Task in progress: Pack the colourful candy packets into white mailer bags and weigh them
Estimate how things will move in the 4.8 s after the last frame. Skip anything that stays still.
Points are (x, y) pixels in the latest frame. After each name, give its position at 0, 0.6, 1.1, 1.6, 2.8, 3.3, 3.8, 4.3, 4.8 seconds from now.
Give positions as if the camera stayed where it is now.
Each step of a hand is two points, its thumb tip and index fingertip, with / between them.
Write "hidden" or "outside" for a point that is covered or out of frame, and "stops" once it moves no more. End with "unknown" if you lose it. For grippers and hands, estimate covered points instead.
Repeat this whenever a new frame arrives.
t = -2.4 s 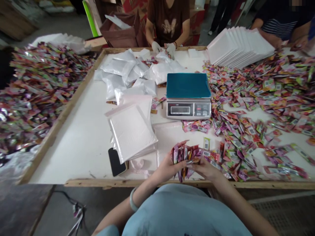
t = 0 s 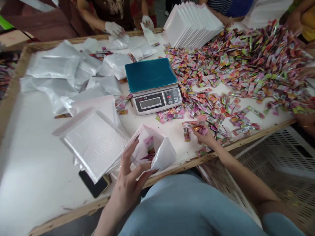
bunch of colourful candy packets: (150, 150) (152, 150) (148, 153) (155, 157) hidden hidden hidden hidden hidden
white bubble mailer bag: (154, 151) (155, 150) (152, 152) (158, 151) (161, 169) (172, 166) (159, 166) (158, 169) (168, 169)
bunch of colourful candy packets: hidden (194, 123) (177, 118) (189, 126) (164, 174) (167, 172) (159, 168) (158, 171) (162, 175)
left hand: (148, 165)/(153, 167) (149, 165)/(153, 168) (146, 170)/(151, 172) (153, 170)/(160, 171) (167, 185)/(169, 176) (163, 194)/(170, 184) (142, 193)/(148, 192) (138, 197)/(145, 197) (158, 201)/(158, 192)

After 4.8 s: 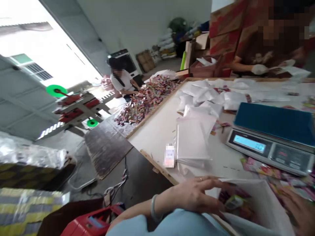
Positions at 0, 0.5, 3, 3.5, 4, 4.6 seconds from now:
white bubble mailer bag: (249, 206) (246, 203) (272, 224) (244, 201) (238, 190) (222, 184)
left hand: (220, 215)/(220, 210) (222, 212)/(223, 209) (244, 206)/(246, 198) (255, 187)/(241, 182) (240, 172)/(237, 174) (222, 162)/(237, 169)

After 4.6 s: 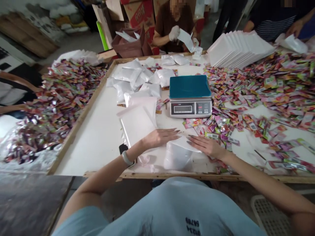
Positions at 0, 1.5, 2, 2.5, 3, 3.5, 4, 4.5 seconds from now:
white bubble mailer bag: (179, 152) (163, 75) stops
bunch of colourful candy packets: hidden (200, 154) (195, 151) (192, 152) (191, 149) (193, 158) (191, 158) (195, 150)
left hand: (169, 139)/(179, 138) (197, 152)/(200, 152) (202, 148)/(198, 151) (202, 154)/(197, 151) (199, 150)/(195, 146) (203, 159)/(196, 160) (201, 157)/(195, 160) (200, 148)/(198, 146)
right hand: (199, 148)/(189, 146) (220, 145)/(218, 145) (199, 154)/(196, 152) (215, 140)/(210, 139) (220, 150)/(223, 151) (245, 150)/(247, 149) (233, 157)/(235, 155) (204, 153)/(203, 143)

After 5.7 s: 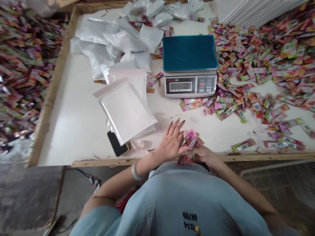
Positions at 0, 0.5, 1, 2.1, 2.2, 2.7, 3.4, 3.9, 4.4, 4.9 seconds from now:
bunch of colourful candy packets: (190, 144) (231, 122) (209, 141) (206, 122) (202, 118) (207, 123) (217, 120) (198, 119) (189, 137) (181, 139)
white bubble mailer bag: (126, 110) (151, 121) (182, 136) (164, 120) stops
left hand: (189, 144)/(186, 134) (147, 112)/(140, 113) (189, 148)/(192, 143) (162, 110)/(160, 99) (184, 121)/(188, 113) (192, 127)/(195, 115) (207, 116)/(204, 113) (195, 123)/(193, 122) (196, 145)/(191, 139) (188, 139)/(184, 142)
right hand: (183, 151)/(178, 143) (212, 126)/(210, 122) (197, 157)/(198, 135) (207, 131)/(212, 112) (209, 128)/(207, 116) (218, 124)/(216, 120) (234, 119)/(228, 121) (199, 117)/(199, 117) (196, 130)/(186, 127) (193, 134)/(190, 135)

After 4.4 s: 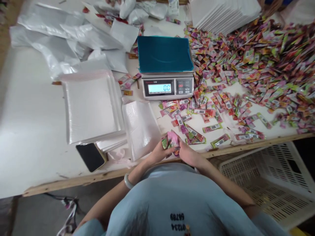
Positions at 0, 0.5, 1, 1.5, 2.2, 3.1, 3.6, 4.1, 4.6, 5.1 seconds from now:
bunch of colourful candy packets: (171, 142) (164, 144) (165, 148) (174, 144) (176, 147) (177, 139) (190, 137) (163, 159) (162, 173) hidden
white bubble mailer bag: (142, 128) (142, 128) (142, 128) (142, 128) (142, 128) (142, 128) (144, 137) (157, 165) (145, 170) (153, 159)
left hand: (178, 149)/(173, 143) (170, 144)/(167, 146) (175, 152)/(172, 147) (181, 146)/(177, 138) (183, 153)/(181, 145) (182, 148)/(177, 134) (142, 115)/(138, 114) (148, 165)/(160, 163) (153, 186)/(159, 189) unknown
right hand: (177, 135)/(168, 131) (175, 138)/(172, 139) (191, 127)/(192, 126) (185, 142)/(182, 137) (202, 118)/(198, 119) (169, 147)/(168, 144) (186, 137)/(186, 136) (155, 169)/(156, 153) (169, 171)/(168, 178) (157, 168)/(155, 174)

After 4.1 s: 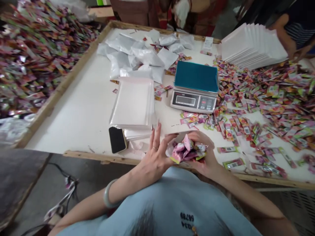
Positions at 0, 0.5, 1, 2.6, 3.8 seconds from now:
bunch of colourful candy packets: (187, 150) (178, 166) hidden hidden hidden
white bubble mailer bag: (180, 154) (168, 153) (176, 147) (174, 140) (165, 84)
left hand: (168, 155)/(180, 156) (170, 173)/(177, 175) unknown
right hand: (179, 156)/(182, 144) (185, 167)/(184, 172) (175, 161)/(172, 164) (185, 142)/(185, 132) (180, 88)/(181, 71)

